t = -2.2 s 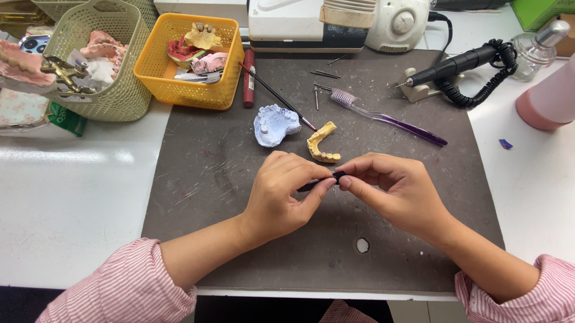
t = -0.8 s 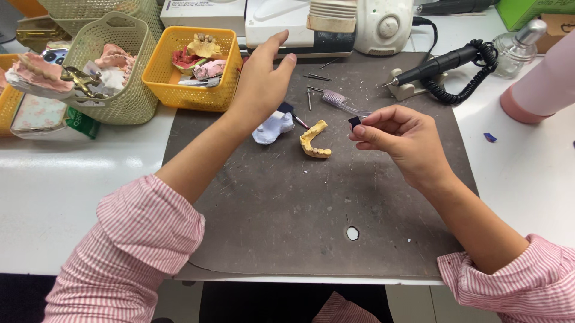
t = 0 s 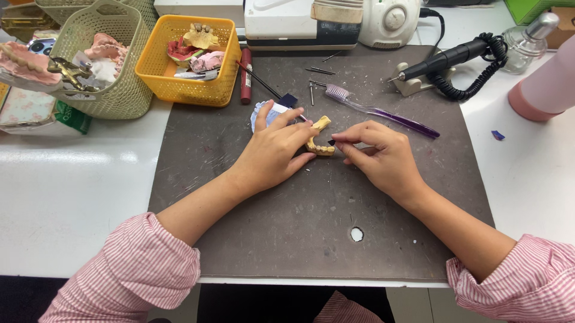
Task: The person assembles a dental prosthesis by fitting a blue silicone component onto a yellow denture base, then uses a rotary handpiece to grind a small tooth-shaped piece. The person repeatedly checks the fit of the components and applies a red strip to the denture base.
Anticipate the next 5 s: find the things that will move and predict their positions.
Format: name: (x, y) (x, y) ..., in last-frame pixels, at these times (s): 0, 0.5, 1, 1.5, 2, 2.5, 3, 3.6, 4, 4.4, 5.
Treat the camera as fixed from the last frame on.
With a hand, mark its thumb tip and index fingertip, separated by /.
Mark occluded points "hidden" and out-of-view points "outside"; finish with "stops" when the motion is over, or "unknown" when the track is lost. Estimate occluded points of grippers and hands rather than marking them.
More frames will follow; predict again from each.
light blue dental cast: (270, 116) (270, 116) (270, 116) (270, 116) (275, 119) (302, 138) (344, 178) (376, 124) (380, 114) (351, 130) (338, 136)
small red and blue articulating paper piece: (332, 142) (328, 145) (325, 149) (325, 149) (325, 149) (325, 149) (325, 149) (325, 149) (322, 148) (335, 159) (328, 163)
left hand: (313, 158)/(316, 133) (319, 158)/(315, 142) (318, 162)/(320, 134) (290, 149)/(252, 88) (284, 137)/(267, 97) (313, 160)/(289, 110) (331, 216)/(330, 138) (323, 168)/(323, 115) (323, 160)/(317, 116) (335, 169)/(327, 130) (332, 167)/(324, 123)
right hand: (340, 145)/(334, 135) (330, 158)/(327, 147) (337, 152)/(333, 140) (358, 134)/(356, 135) (353, 138)/(352, 128) (367, 129)/(346, 117) (364, 138)/(324, 162) (404, 95)/(356, 105) (403, 88)/(367, 99) (353, 142)/(354, 109) (338, 150)/(339, 117)

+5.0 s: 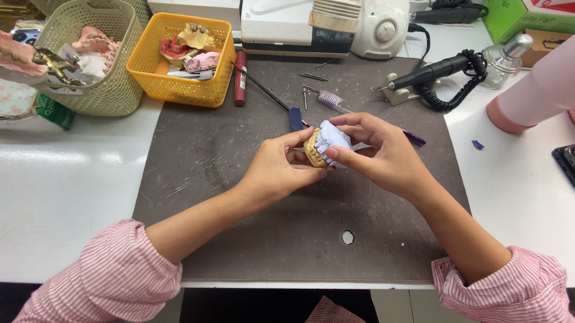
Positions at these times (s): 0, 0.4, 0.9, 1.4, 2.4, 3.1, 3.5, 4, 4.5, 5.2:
light blue dental cast: (333, 140) (335, 135) (332, 133) (333, 131) (322, 139) (317, 152) (329, 159) (302, 132) (304, 127) (302, 123)
yellow lower dental model: (314, 150) (313, 141) (309, 138) (311, 140) (301, 133) (318, 179) (325, 182) (307, 152) stops
left hand: (323, 171)/(316, 127) (314, 164)/(311, 124) (314, 163)/(312, 117) (313, 162)/(307, 120) (301, 139)/(306, 127) (300, 132)/(318, 144) (320, 191)/(329, 128) (309, 163)/(295, 125) (307, 162)/(316, 131) (311, 161)/(311, 122)
right hand: (331, 154)/(331, 122) (338, 152)/(338, 116) (336, 158)/(338, 116) (341, 152)/(338, 114) (318, 166)/(327, 132) (322, 179)/(323, 146) (328, 182)/(332, 137) (356, 131)/(356, 117) (334, 172)/(324, 159) (328, 170)/(328, 161)

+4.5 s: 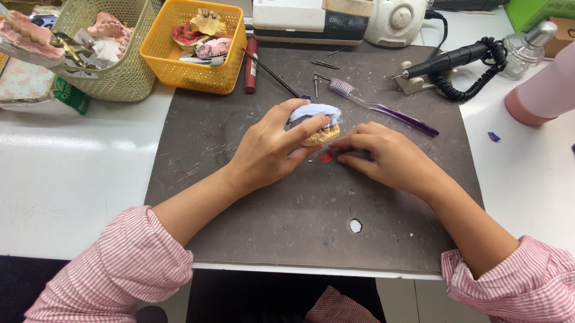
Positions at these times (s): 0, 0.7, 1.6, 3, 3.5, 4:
light blue dental cast: (314, 114) (312, 109) (319, 118) (324, 124) (323, 136) (331, 139)
yellow lower dental model: (321, 136) (319, 133) (323, 143) (314, 148) (322, 158) (327, 157)
small red and blue articulating paper piece: (326, 157) (328, 158) (337, 134) (330, 137) (341, 154) (346, 147)
left hand: (316, 150)/(326, 119) (320, 150)/(321, 110) (323, 157)/(331, 120) (310, 150)/(320, 109) (321, 162)/(321, 110) (319, 153)/(331, 120)
right hand: (343, 162)/(333, 148) (337, 160)/(337, 151) (347, 141)/(345, 130) (329, 150)/(332, 139) (332, 164)/(330, 127) (334, 155)/(339, 122)

